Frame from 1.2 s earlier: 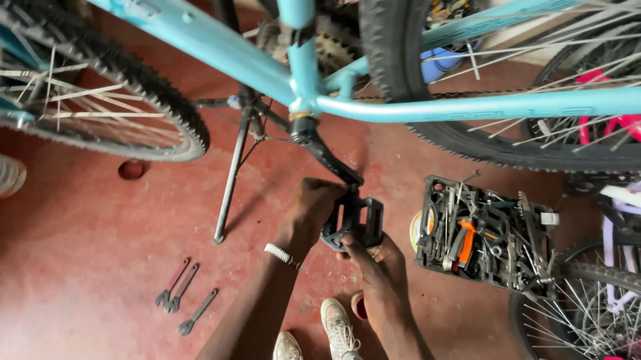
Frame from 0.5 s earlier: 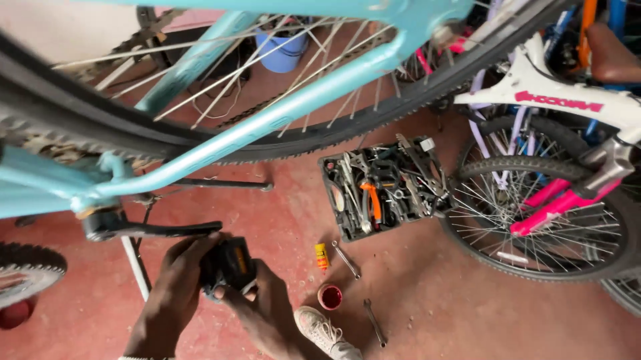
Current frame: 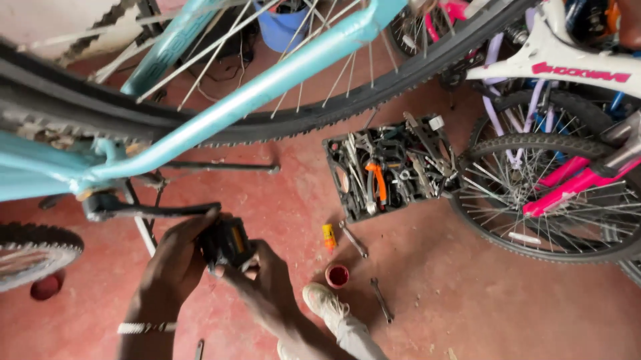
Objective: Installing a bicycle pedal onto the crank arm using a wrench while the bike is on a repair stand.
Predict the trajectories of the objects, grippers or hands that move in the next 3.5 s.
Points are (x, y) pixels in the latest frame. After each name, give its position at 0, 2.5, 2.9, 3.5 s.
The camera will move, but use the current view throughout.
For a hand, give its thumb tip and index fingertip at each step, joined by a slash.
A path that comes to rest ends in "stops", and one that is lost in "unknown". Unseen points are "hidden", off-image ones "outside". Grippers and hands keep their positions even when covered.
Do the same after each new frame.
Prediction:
black bicycle pedal: (225, 243) (241, 256) stops

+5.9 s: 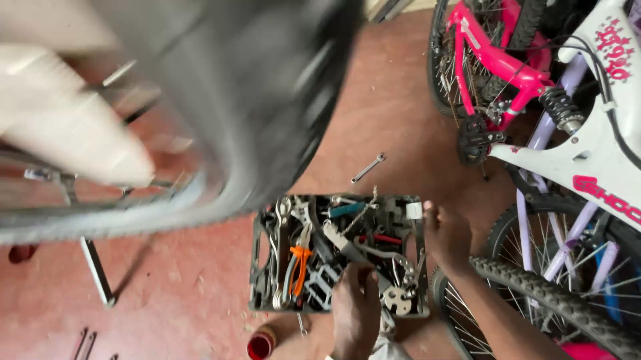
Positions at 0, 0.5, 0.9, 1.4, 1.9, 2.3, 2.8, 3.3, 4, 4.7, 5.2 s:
black bicycle pedal: outside outside outside outside outside outside outside outside (8, 337) (8, 315) (64, 310)
silver combination wrench: (368, 168) (368, 168) (369, 162) (376, 164) (433, 129) (362, 120) (219, 265) (158, 270) (87, 284) outside (53, 296)
left hand: (371, 279)/(371, 272) (370, 172)/(369, 176) (360, 174)/(354, 173) (368, 178)/(366, 174) (421, 134)/(426, 148) (352, 149)/(361, 155) (206, 292)/(217, 287) outside outside outside outside/(26, 309)
right hand: (428, 210)/(432, 227) (422, 178)/(419, 188) (416, 177)/(412, 186) (410, 184)/(406, 191) (430, 120)/(423, 129) (357, 116)/(346, 125) (198, 289)/(197, 287) (163, 292)/(162, 289) (83, 301)/(76, 301) outside (87, 290)/(88, 295)

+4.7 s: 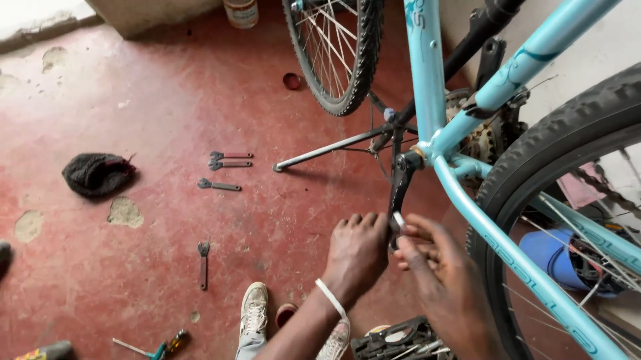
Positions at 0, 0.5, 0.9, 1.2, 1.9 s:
black bicycle pedal: (381, 238) (366, 244) (368, 254) (347, 237) (350, 267)
silver combination wrench: (400, 223) (355, 208) (389, 250) (415, 283) (362, 210)
left hand: (385, 236)/(381, 228) (386, 218)/(368, 225) (385, 233)/(372, 234) (385, 265)/(379, 240) (379, 229)/(371, 253)
right hand: (406, 255)/(409, 233) (378, 246)/(367, 239) (380, 264)/(376, 254) (447, 315)/(432, 321) (418, 266)/(409, 269)

